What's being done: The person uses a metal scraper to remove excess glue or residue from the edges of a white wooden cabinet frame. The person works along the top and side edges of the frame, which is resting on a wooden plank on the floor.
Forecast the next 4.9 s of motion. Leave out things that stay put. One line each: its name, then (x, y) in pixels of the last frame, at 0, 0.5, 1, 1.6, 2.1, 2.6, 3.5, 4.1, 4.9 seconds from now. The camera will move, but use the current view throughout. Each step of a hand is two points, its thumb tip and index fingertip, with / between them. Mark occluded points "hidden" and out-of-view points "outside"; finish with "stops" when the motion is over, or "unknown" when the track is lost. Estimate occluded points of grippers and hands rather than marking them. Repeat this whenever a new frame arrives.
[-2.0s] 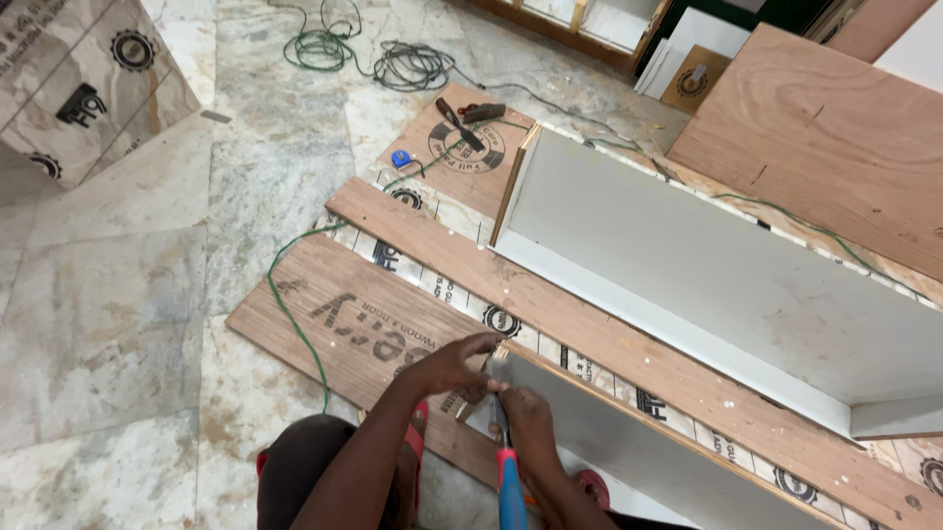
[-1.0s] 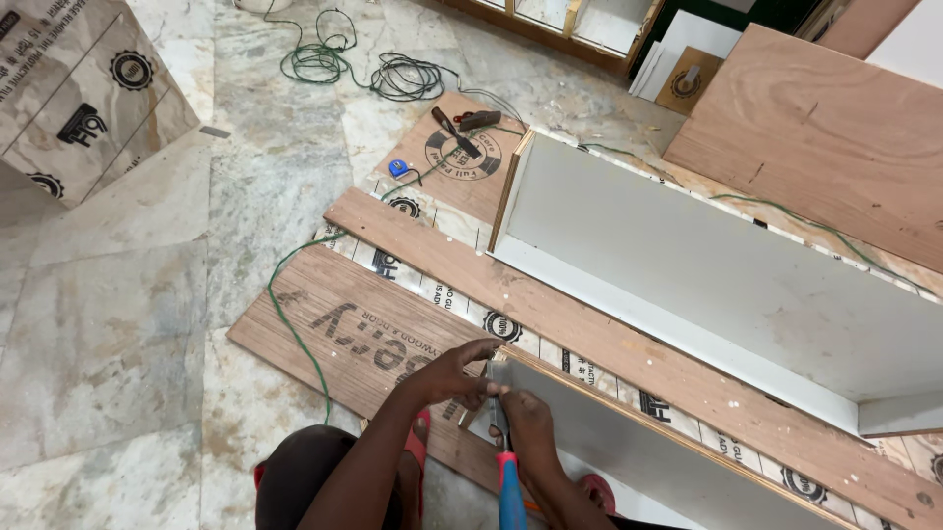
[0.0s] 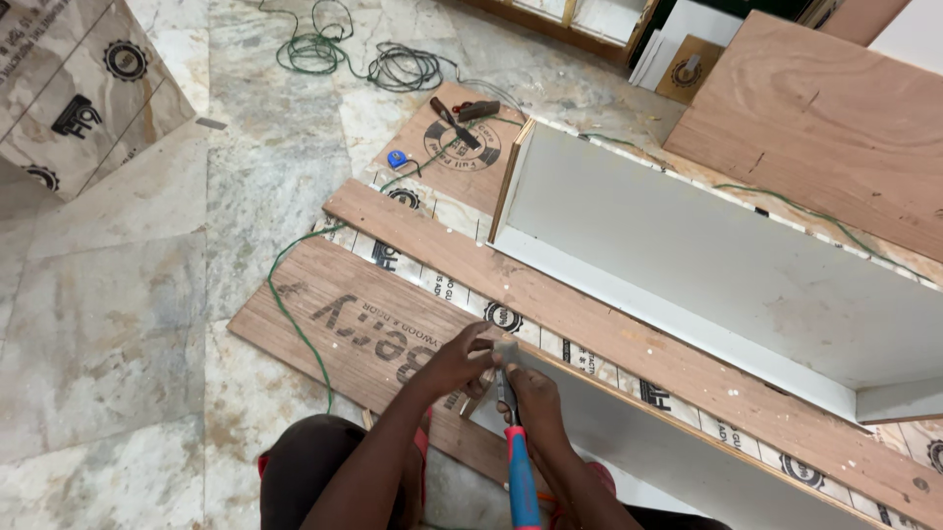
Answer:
metal chisel scraper with blue and red handle: (516, 436) (522, 466) (521, 465) (517, 458) (513, 454) (522, 449) (519, 453) (518, 455) (524, 450)
left hand: (500, 355)/(491, 326) (492, 393)/(492, 362) (493, 392)/(491, 367) (489, 385)/(492, 368) (490, 386)/(499, 371) (490, 400)/(497, 376) (489, 397)/(492, 368) (490, 391)/(496, 362) (491, 395)/(495, 377)
right hand: (510, 363)/(503, 385) (510, 394)/(505, 417) (509, 394)/(504, 417) (505, 388)/(503, 412) (505, 384)/(499, 406) (514, 374)/(509, 403) (510, 381)/(507, 404) (507, 388)/(503, 411) (511, 376)/(510, 401)

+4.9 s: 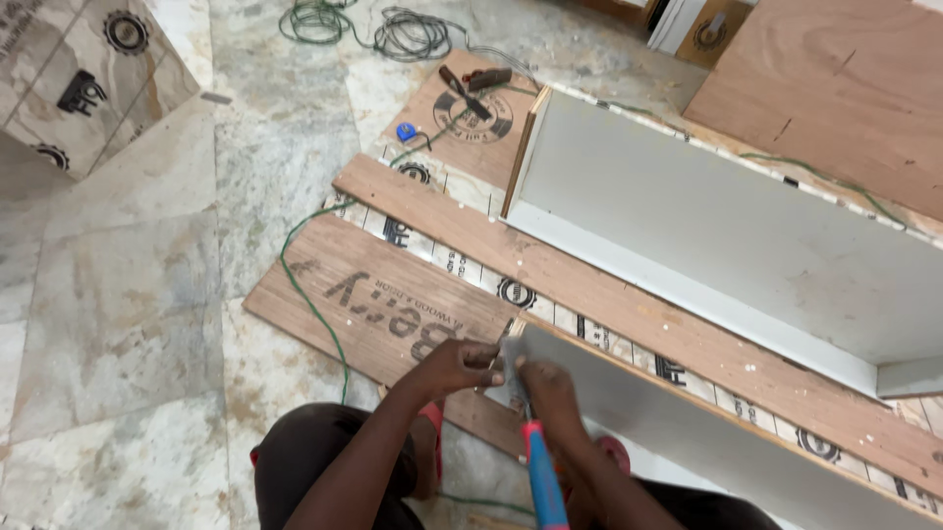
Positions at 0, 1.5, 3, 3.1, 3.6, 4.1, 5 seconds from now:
metal chisel scraper with blue and red handle: (533, 434) (573, 405) (581, 417) (599, 404) (682, 427) (692, 418) (667, 409)
left hand: (500, 379)/(504, 361) (478, 324)/(468, 329) (501, 376)/(498, 329) (515, 352)/(498, 310) (577, 353)/(564, 324) (566, 334)/(563, 336) (529, 322)/(529, 299)
right hand: (521, 360)/(519, 385) (551, 361)/(557, 383) (545, 379)/(553, 362) (569, 368)/(580, 348) (641, 391)/(653, 356) (628, 395)/(629, 349) (595, 379)/(592, 354)

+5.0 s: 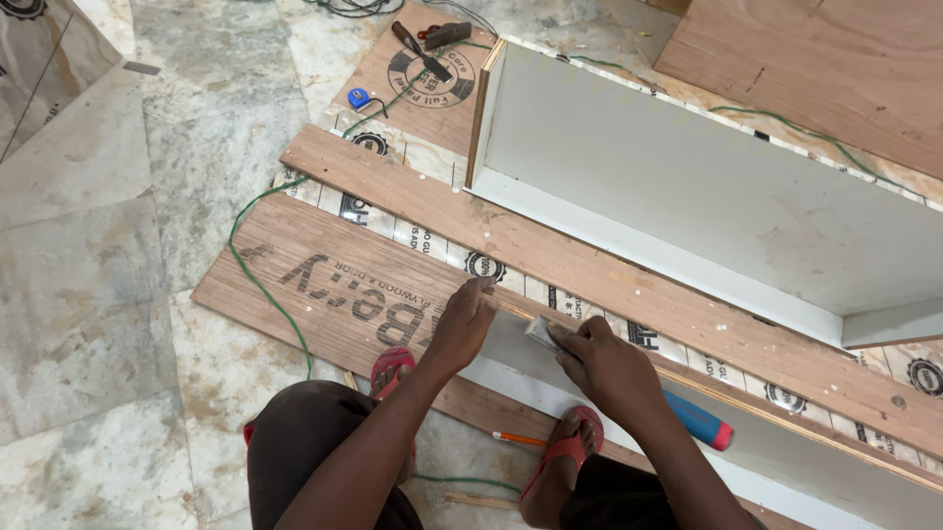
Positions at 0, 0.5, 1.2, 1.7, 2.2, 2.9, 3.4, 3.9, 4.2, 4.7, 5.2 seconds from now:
metal chisel scraper with blue and red handle: (631, 383) (627, 386) (620, 385) (624, 390) (618, 391) (615, 393) (618, 382) (620, 385) (622, 382) (598, 377) (620, 376)
left hand: (490, 304)/(490, 280) (527, 351)/(488, 284) (534, 353)/(491, 296) (535, 352)/(491, 297) (535, 348)/(489, 297) (531, 343)/(486, 298) stops
right hand: (558, 358)/(555, 332) (558, 362)/(556, 336) (552, 362)/(552, 337) (555, 363)/(551, 334) (552, 361)/(550, 331) (551, 361)/(552, 334) (552, 354)/(551, 328) (551, 360)/(552, 334) (555, 358)/(554, 330) (535, 349)/(537, 325) (555, 353)/(552, 327)

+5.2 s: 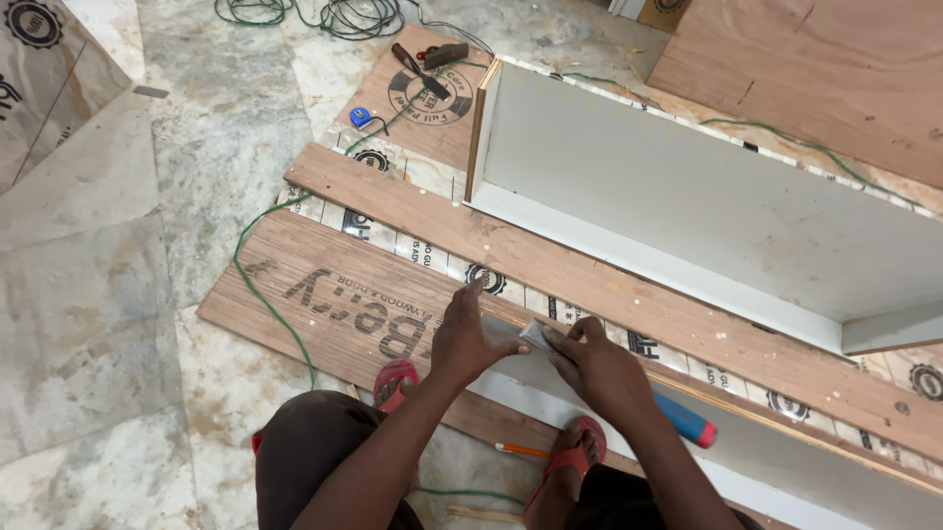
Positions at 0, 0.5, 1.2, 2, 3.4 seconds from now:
metal chisel scraper with blue and red handle: (619, 383) (634, 386) (602, 373) (592, 370) (584, 359)
left hand: (528, 351)/(478, 277) (529, 355)/(477, 277) (533, 354)/(471, 270) (534, 358)/(473, 273) (518, 334)/(460, 274)
right hand: (554, 361)/(551, 336) (568, 364)/(561, 338) (537, 355)/(534, 329) (527, 354)/(524, 325) (523, 349)/(516, 320)

